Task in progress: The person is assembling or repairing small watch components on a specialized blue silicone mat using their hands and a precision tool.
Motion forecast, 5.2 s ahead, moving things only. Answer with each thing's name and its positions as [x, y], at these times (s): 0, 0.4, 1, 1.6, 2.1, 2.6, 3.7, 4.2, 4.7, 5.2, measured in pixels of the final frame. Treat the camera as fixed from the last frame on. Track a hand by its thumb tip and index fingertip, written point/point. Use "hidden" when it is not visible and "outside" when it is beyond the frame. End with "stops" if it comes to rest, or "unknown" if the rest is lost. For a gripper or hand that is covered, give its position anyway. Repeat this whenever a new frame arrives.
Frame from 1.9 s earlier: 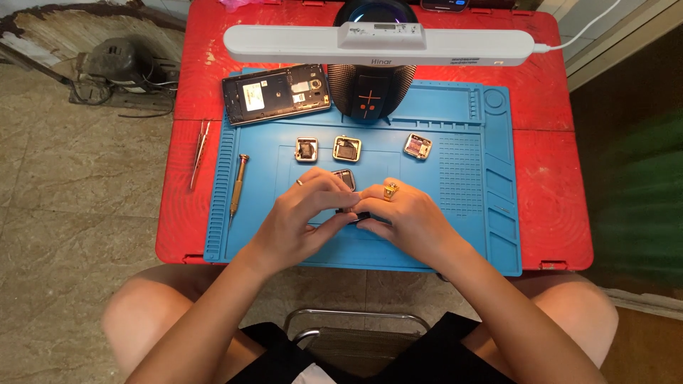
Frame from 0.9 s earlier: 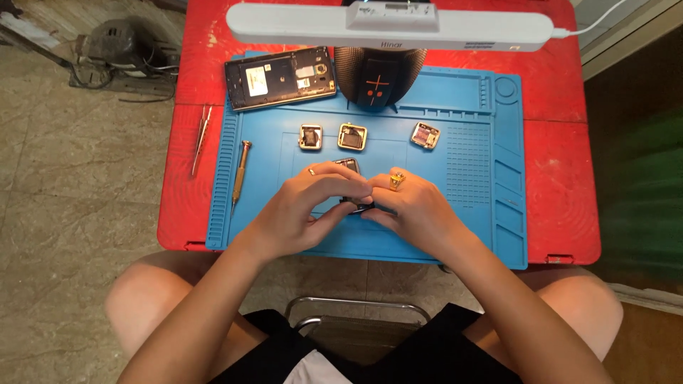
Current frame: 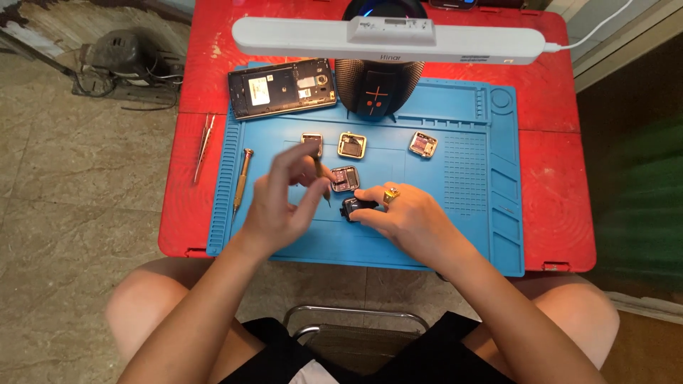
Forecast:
gold precision screwdriver: [321, 179] [356, 184] [380, 199] [382, 211] [323, 171] [316, 171] [278, 157] [309, 169] [332, 178] [329, 176]
left hand: [326, 181]/[317, 142] [351, 196]/[370, 177] [359, 202]/[384, 187] [363, 207]/[392, 197] [343, 170]/[353, 174] [326, 170]/[346, 175] [278, 131]/[285, 157] [301, 144]/[319, 166] [331, 158]/[341, 176] [325, 158]/[340, 177]
right hand: [366, 213]/[359, 218] [361, 218]/[361, 214] [386, 199]/[365, 203] [385, 202]/[373, 219] [386, 199]/[375, 209] [384, 198]/[373, 207] [380, 197]/[385, 210] [364, 214]/[357, 195] [367, 211]/[363, 210] [370, 206]/[369, 209]

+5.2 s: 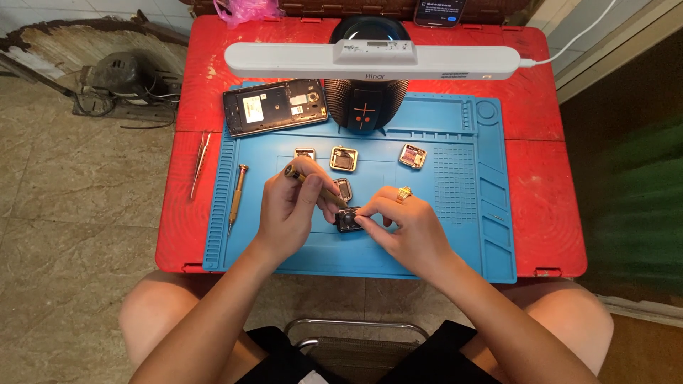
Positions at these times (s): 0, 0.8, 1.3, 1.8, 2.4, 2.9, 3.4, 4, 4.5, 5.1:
gold precision screwdriver: [320, 190] [323, 198] [324, 200] [326, 203] [322, 207] [325, 210] [314, 203] [340, 209] [344, 209] [345, 211]
left hand: [316, 172]/[331, 190] [323, 186]/[338, 199] [324, 189]/[339, 201] [329, 195]/[340, 205] [329, 197]/[338, 209] [338, 203]/[346, 216] [319, 197]/[328, 199] [347, 217]/[346, 187] [348, 217]/[351, 191] [348, 218]/[351, 195]

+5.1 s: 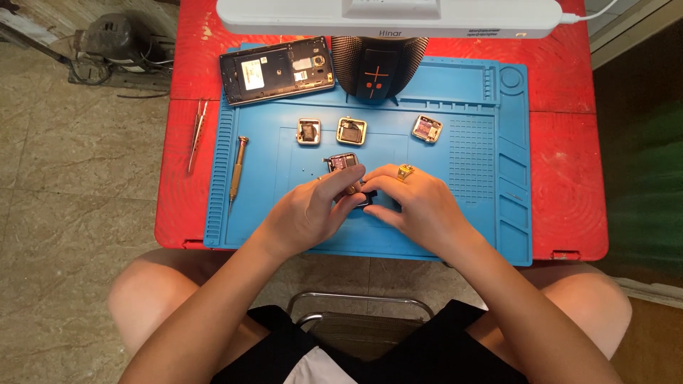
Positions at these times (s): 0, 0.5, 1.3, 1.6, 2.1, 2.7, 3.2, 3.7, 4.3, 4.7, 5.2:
left hand: [355, 195]/[359, 170] [360, 194]/[363, 170] [366, 197]/[390, 192] [367, 195]/[392, 191] stops

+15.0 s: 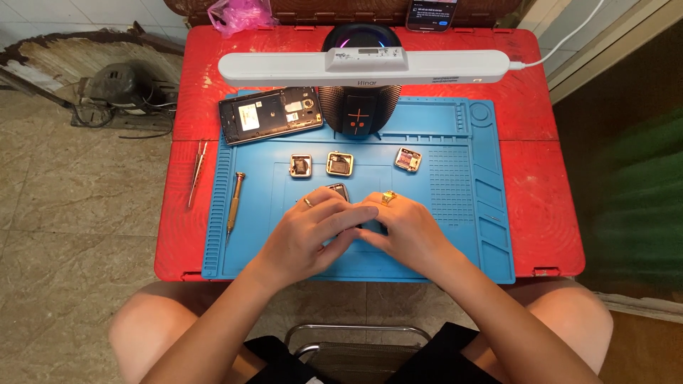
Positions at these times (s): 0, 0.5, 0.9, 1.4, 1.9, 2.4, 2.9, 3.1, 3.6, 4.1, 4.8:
gold precision screwdriver: hidden hidden hidden hidden hidden hidden hidden hidden hidden [292, 173] [303, 183]
left hand: [359, 223]/[379, 213] [357, 224]/[377, 214] [356, 224]/[377, 212] [356, 224]/[376, 208] [352, 220]/[371, 204] [355, 222]/[371, 207] [355, 222]/[374, 204] [347, 221]/[371, 202] [347, 222]/[366, 202] [297, 181]/[289, 143] [316, 186]/[290, 145]
right hand: [359, 233]/[357, 222] [359, 231]/[357, 221] [359, 233]/[359, 221] [359, 231]/[362, 221] [359, 231]/[363, 221] [362, 232]/[363, 220] [361, 233]/[365, 223] [357, 229]/[365, 221] [357, 226]/[364, 220] [356, 225]/[353, 220] [356, 220]/[350, 211]

